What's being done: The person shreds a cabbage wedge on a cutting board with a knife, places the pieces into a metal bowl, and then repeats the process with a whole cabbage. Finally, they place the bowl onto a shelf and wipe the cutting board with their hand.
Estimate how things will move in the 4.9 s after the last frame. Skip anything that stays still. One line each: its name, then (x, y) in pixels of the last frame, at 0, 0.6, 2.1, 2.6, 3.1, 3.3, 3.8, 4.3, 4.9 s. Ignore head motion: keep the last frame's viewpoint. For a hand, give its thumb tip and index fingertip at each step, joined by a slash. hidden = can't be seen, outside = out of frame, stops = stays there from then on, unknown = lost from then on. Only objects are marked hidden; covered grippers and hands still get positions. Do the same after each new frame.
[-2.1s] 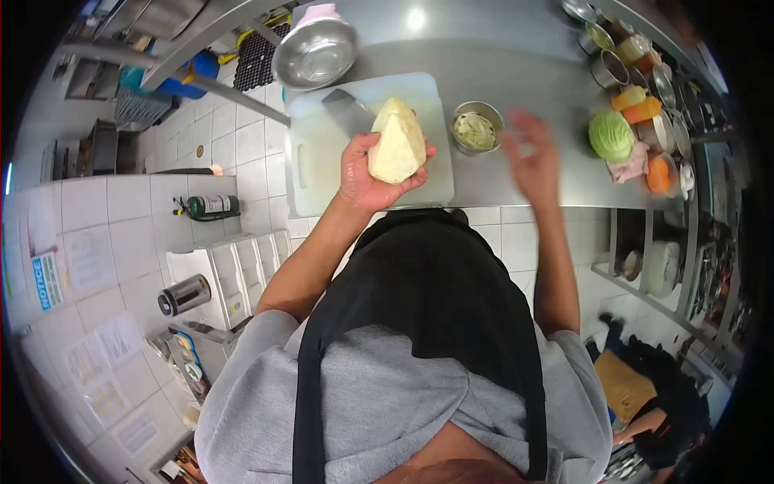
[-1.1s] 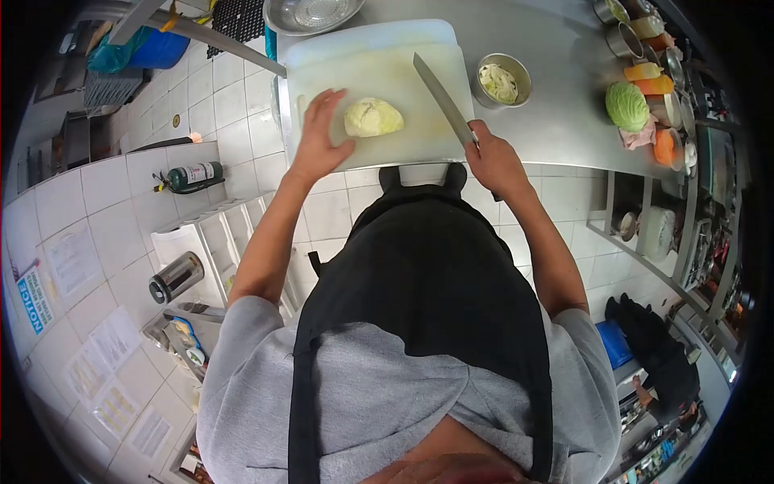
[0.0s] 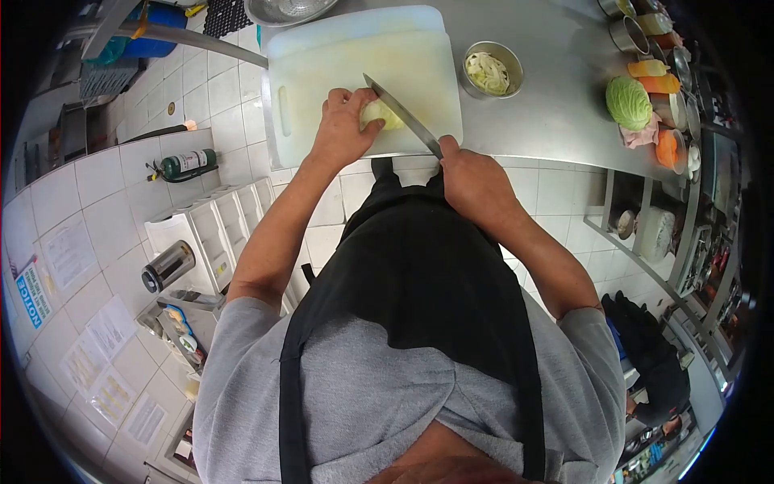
pale cabbage wedge: (380, 114) (368, 110) (367, 107) (364, 107) stops
large kitchen knife: (411, 123) (373, 93) (369, 123) (350, 101) (350, 125) (342, 110) (334, 133) (339, 111) (342, 124)
left hand: (378, 123)/(373, 94) (367, 120)/(353, 93) (365, 126)/(353, 102) (364, 126)/(350, 106) (362, 127)/(351, 110) (361, 127)/(350, 111) (350, 128)/(345, 115) stops
right hand: (456, 168)/(452, 156) (411, 126)/(416, 118) (433, 161)/(435, 151) (406, 132)/(403, 121) (424, 163)/(418, 149) (404, 144)/(398, 130) (414, 161)/(412, 151) (399, 136)/(398, 124) (426, 150)/(418, 135)

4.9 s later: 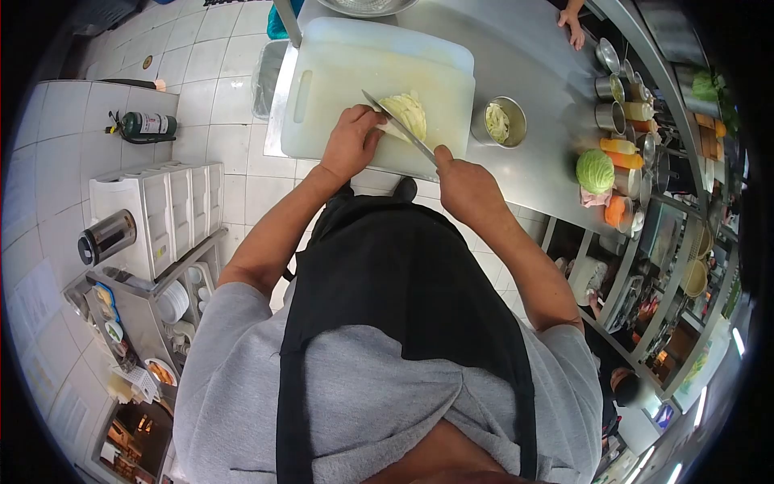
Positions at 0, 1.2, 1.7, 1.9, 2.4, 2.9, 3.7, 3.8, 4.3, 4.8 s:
large kitchen knife: (406, 133) (406, 115) (396, 125) (394, 124) (458, 120) (531, 213) (521, 206) (530, 197) (534, 166) (535, 165)
left hand: (375, 133)/(382, 121) (376, 128)/(380, 121) (376, 128)/(378, 121) (375, 128)/(377, 121) (381, 127)/(411, 97) (390, 131)/(426, 114) (396, 137)/(421, 104) (400, 133)/(417, 97) (431, 133)/(454, 89) (509, 139)/(520, 126)
right hand: (451, 178)/(447, 163) (438, 153)/(444, 143) (436, 156)/(437, 145) (435, 154)/(434, 143) (469, 165)/(481, 158) (523, 245)/(529, 245) (511, 239)/(517, 239) (518, 228)/(530, 222) (524, 200)/(536, 189) (525, 195)/(537, 183)

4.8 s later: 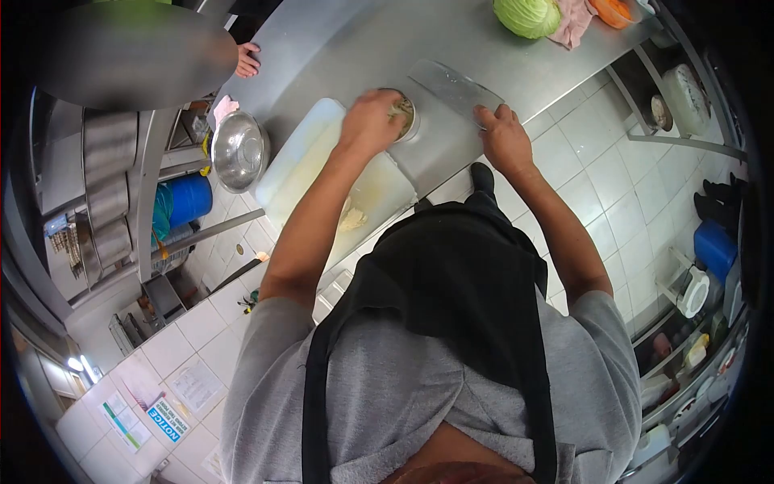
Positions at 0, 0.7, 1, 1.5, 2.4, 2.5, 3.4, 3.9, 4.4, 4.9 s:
pale cabbage wedge: (352, 214) (352, 214) (352, 214) (352, 214) (352, 214) (352, 214) (352, 214) (352, 214) (341, 195) (343, 191)
small metal bowl: (397, 116) (384, 134) (330, 224) (292, 205) (265, 260) (263, 263) (269, 299) (267, 257) (412, 145) (404, 121)
pile of shredded cabbage: (402, 114) (382, 131) (331, 222) (317, 217) (295, 208) stops
left hand: (397, 126)/(395, 101) (308, 185)/(309, 179) (269, 238)/(302, 216) (301, 224)/(266, 201) (241, 294)/(243, 260) (238, 298)/(238, 262) (257, 329)/(254, 301) (236, 281)/(249, 249) (351, 232)/(320, 189) (344, 224)/(319, 181)
right hand: (484, 133)/(480, 109) (381, 136)/(390, 115) (302, 226)/(297, 211) (337, 209)/(339, 198) (373, 202)/(374, 189) (360, 208)/(359, 195) (246, 277)/(245, 269) (250, 251)/(251, 237) (437, 138)/(448, 140) (424, 110)/(437, 113)

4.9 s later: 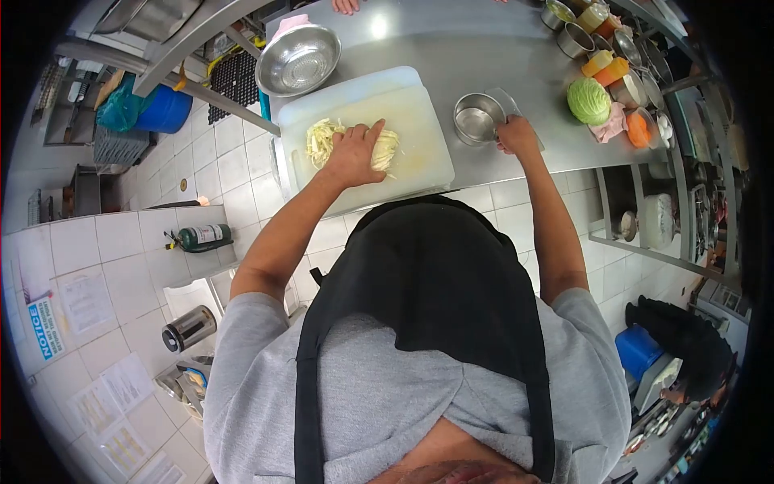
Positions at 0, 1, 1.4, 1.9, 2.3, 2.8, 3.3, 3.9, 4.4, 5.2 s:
pale cabbage wedge: (383, 149) (442, 99) (486, 108) (482, 119) (477, 123) (484, 121) (472, 117) stops
whole green cabbage: (588, 100) (588, 100) (588, 100) (588, 100) (588, 100) (588, 100) (589, 100) (593, 106) (623, 115) (518, 163)
left hand: (380, 174)/(381, 123) (461, 103)/(451, 86) (488, 125)/(486, 91) (486, 112)/(488, 96) (487, 111)/(487, 112) (474, 119)/(491, 99) (454, 98)/(460, 70) (373, 297)/(369, 298) (394, 216)/(378, 198) (371, 146)/(353, 117)
right hand: (497, 122)/(500, 130) (539, 223)/(541, 222) (542, 235)/(543, 234) (538, 236)/(539, 234) (531, 235)/(533, 233) (533, 233)/(535, 230) (595, 114)/(617, 108) (602, 91)/(603, 92) (649, 121)/(631, 102) (544, 136)/(516, 126)

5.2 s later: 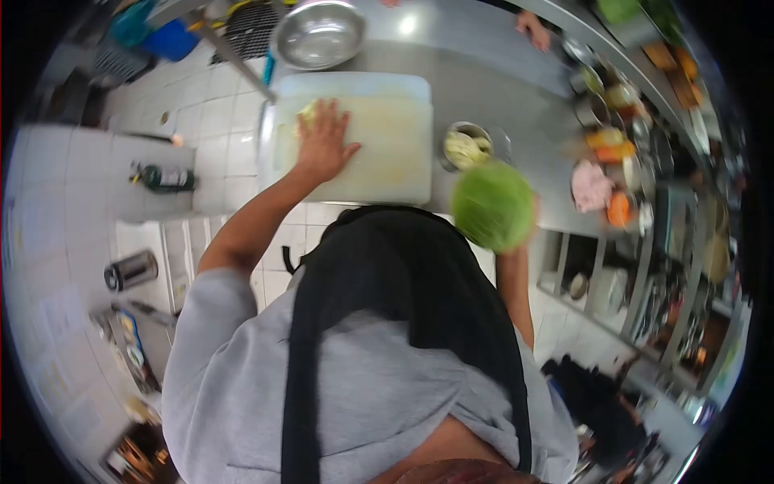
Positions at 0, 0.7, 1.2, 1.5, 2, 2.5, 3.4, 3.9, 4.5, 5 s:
large kitchen knife: (502, 148) (502, 148) (502, 148) (502, 148) (524, 181) (547, 206) (483, 178) (514, 194) (490, 170) (493, 162)
whole green cabbage: (493, 206) (357, 166) (356, 162) (379, 165) (378, 167) (369, 164) (387, 167) (376, 180) (386, 168) (382, 172)
left hand: (360, 146)/(352, 113) (359, 171)/(331, 134) (365, 171)/(334, 131) (381, 182)/(358, 132) (386, 183)/(355, 135) (370, 172)/(334, 150) (390, 196)/(355, 135) (376, 214)/(348, 160) (386, 185)/(356, 147) (383, 177)/(351, 156)
right hand: (529, 194)/(505, 176) (399, 120)/(374, 136) (396, 145)/(380, 145) (439, 187)/(443, 175) (503, 214)/(513, 196) (501, 205)/(501, 205) (444, 187)/(447, 183) (439, 202)/(441, 195) (445, 189)/(447, 186) (444, 189)/(448, 187)

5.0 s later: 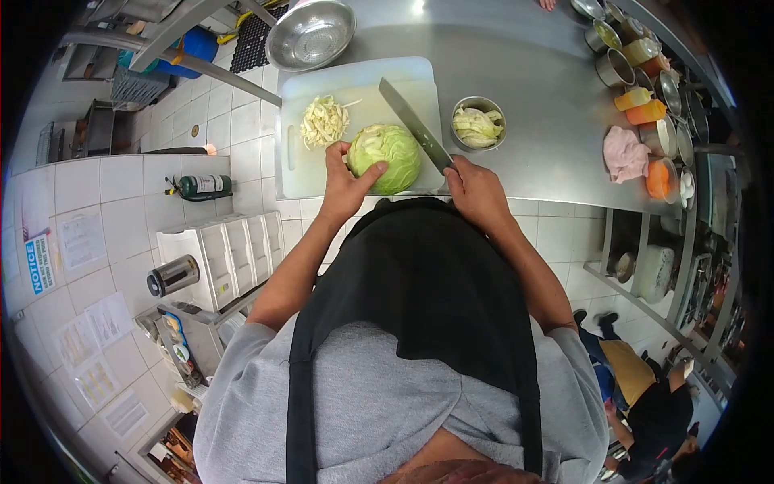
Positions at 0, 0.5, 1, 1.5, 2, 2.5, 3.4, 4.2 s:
large kitchen knife: (421, 133) (401, 119) (390, 129) (402, 144) (389, 129) (381, 118) (383, 121) (409, 123)
whole green cabbage: (383, 160) (384, 153) (383, 153) (387, 162) (379, 151) (365, 139) (390, 143) (382, 151)
left hand: (383, 165)/(352, 148) (374, 150)/(355, 147) (374, 154)/(354, 148) (403, 173)/(358, 143) (384, 142)/(353, 134) (367, 125)/(334, 128) (372, 131)/(364, 128) (371, 152)/(355, 140)
right hand: (449, 170)/(454, 168) (437, 167)/(441, 149) (422, 172)/(429, 163) (439, 185)/(450, 177) (421, 165)/(432, 156) (409, 160)/(419, 152) (422, 164)/(432, 157) (435, 159)/(442, 152)

